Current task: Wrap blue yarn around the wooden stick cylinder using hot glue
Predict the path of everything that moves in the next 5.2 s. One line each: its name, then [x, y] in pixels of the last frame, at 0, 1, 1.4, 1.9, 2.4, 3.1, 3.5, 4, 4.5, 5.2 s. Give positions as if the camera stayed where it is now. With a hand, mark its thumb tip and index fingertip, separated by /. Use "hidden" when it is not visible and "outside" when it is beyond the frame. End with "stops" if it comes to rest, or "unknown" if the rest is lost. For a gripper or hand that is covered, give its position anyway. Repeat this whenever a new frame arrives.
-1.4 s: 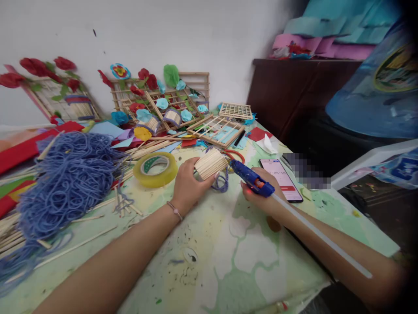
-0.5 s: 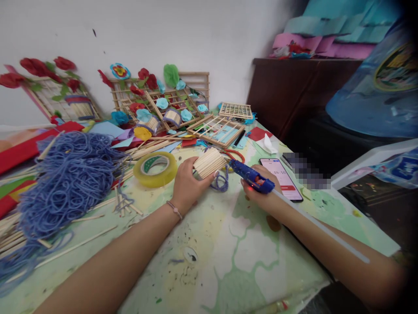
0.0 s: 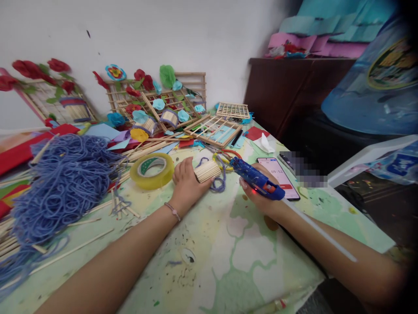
wooden stick cylinder: [207, 171] [203, 179] [203, 179] [203, 179] [203, 179] [203, 179] [207, 174] [206, 171] stops
blue hot glue gun: [256, 180] [211, 168] [215, 172] [216, 172] [218, 174] [228, 176] [260, 150] [253, 160] [246, 167] [246, 168]
long translucent glue stick: [319, 229] [278, 175] [274, 172] [276, 174] [279, 173] [276, 185] [303, 164] [307, 162] [304, 171] [306, 174]
left hand: [211, 178]/[194, 158] [232, 194]/[227, 193] [232, 198]/[225, 199] [233, 199]/[225, 202] [234, 199]/[225, 205] [239, 207]/[235, 206] [213, 177]/[209, 166] [211, 179]/[203, 168] stops
right hand: [241, 182]/[244, 184] [265, 182]/[262, 169] [268, 171]/[262, 171] [268, 167]/[264, 180] [272, 164]/[267, 185] [239, 206]/[228, 190] [258, 161]/[251, 163] [244, 164]/[244, 174] [237, 175]/[244, 182] [237, 176]/[243, 180]

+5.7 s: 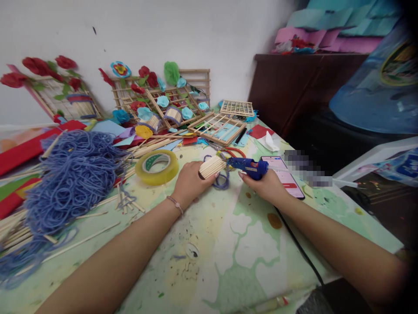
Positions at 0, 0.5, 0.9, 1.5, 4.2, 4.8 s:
wooden stick cylinder: [212, 167] [211, 167] [211, 167] [209, 165] outside [121, 116]
blue hot glue gun: [250, 167] [249, 167] [250, 166] [250, 167] [262, 154] [257, 158]
long translucent glue stick: [312, 175] [311, 174] [311, 175] [311, 175] [298, 165] [283, 164]
blue yarn strand: [222, 181] [222, 181] [222, 181] [222, 181] [117, 206] [152, 192]
left hand: [216, 175]/[208, 168] [216, 174]/[208, 168] [216, 174]/[209, 167] [216, 171]/[207, 167] [82, 85]/[90, 80] [172, 140]/[147, 105]
right hand: [240, 175]/[245, 178] [241, 175]/[244, 176] [241, 174]/[245, 177] [241, 175]/[245, 178] [254, 157]/[255, 165] [249, 166]/[261, 160]

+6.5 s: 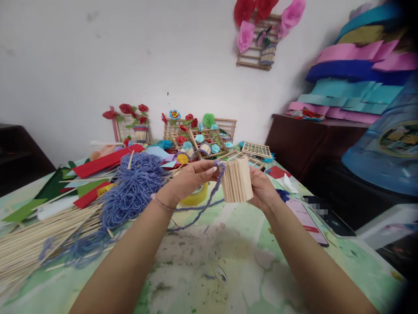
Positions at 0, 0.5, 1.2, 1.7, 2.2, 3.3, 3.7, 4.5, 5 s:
wooden stick cylinder: [236, 181] [229, 180] [215, 182] [213, 180] [210, 177] [205, 175] [207, 178] [204, 181] [210, 190]
blue yarn strand: [206, 204] [206, 205] [201, 210] [205, 203] [208, 208] [219, 216] [220, 216] [223, 217] [226, 219]
left hand: [215, 169]/[221, 168] [220, 163]/[226, 168] [217, 167]/[213, 180] [218, 166]/[213, 179] [212, 163]/[208, 175] [207, 156]/[204, 161] [207, 157]/[205, 159] [197, 157]/[200, 154] [205, 161]/[210, 159]
right hand: [241, 172]/[237, 167] [232, 173]/[226, 170] [210, 195]/[220, 188] [227, 189]/[227, 189] [221, 180]/[220, 184] [238, 172]/[243, 178] [239, 172]/[243, 178] [244, 172]/[247, 180] [239, 175]/[241, 183]

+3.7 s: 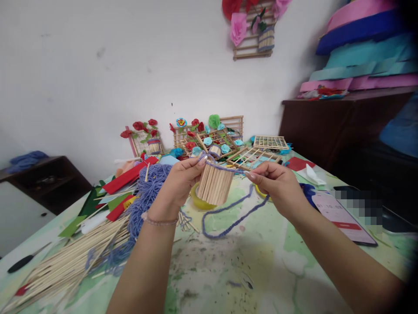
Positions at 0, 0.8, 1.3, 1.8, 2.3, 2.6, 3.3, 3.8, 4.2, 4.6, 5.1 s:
wooden stick cylinder: [215, 183] [214, 186] [221, 195] [223, 195] [218, 198] [222, 200] [224, 201] [219, 197] stops
blue yarn strand: [234, 222] [238, 223] [240, 225] [240, 228] [238, 226] [241, 225] stops
left hand: [212, 162]/[210, 164] [204, 163]/[206, 159] [212, 166]/[216, 163] [215, 167]/[219, 162] [217, 173]/[219, 172] [223, 175]/[222, 175] [225, 177]/[227, 178] [219, 171]/[225, 170] [220, 172]/[225, 174] stops
right hand: [248, 173]/[255, 179] [253, 173]/[259, 180] [248, 177]/[253, 184] [245, 178]/[250, 185] [248, 175]/[241, 185] [246, 181]/[239, 191] [241, 184]/[242, 192] [243, 186]/[240, 189] [243, 185]/[244, 190] [250, 180]/[246, 193] [243, 186]/[242, 192]

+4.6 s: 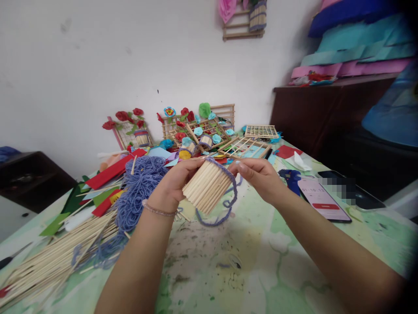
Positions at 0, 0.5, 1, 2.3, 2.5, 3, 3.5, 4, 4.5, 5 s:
wooden stick cylinder: [207, 187] [209, 186] [207, 186] [215, 193] [213, 193] [211, 195] [209, 195] [208, 194] [208, 190] [209, 189]
left hand: [207, 161]/[215, 162] [209, 161]/[214, 162] [207, 162]/[215, 161] [217, 166]/[216, 170] stops
right hand: [236, 167]/[232, 180] [230, 173]/[229, 179] [229, 174]/[229, 178] [231, 170]/[222, 180] [230, 169]/[225, 181] [234, 161]/[234, 179] [234, 160]/[236, 177] [237, 158]/[237, 171] [226, 174]/[223, 179] [226, 175]/[227, 181]

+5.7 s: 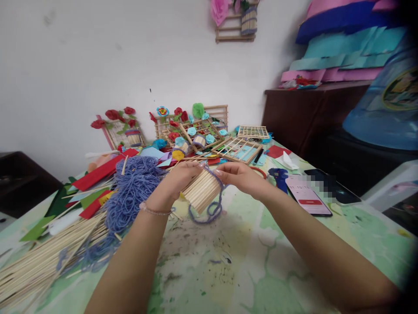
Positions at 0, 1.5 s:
left hand: [208, 168]/[205, 173] [214, 171]/[214, 176]

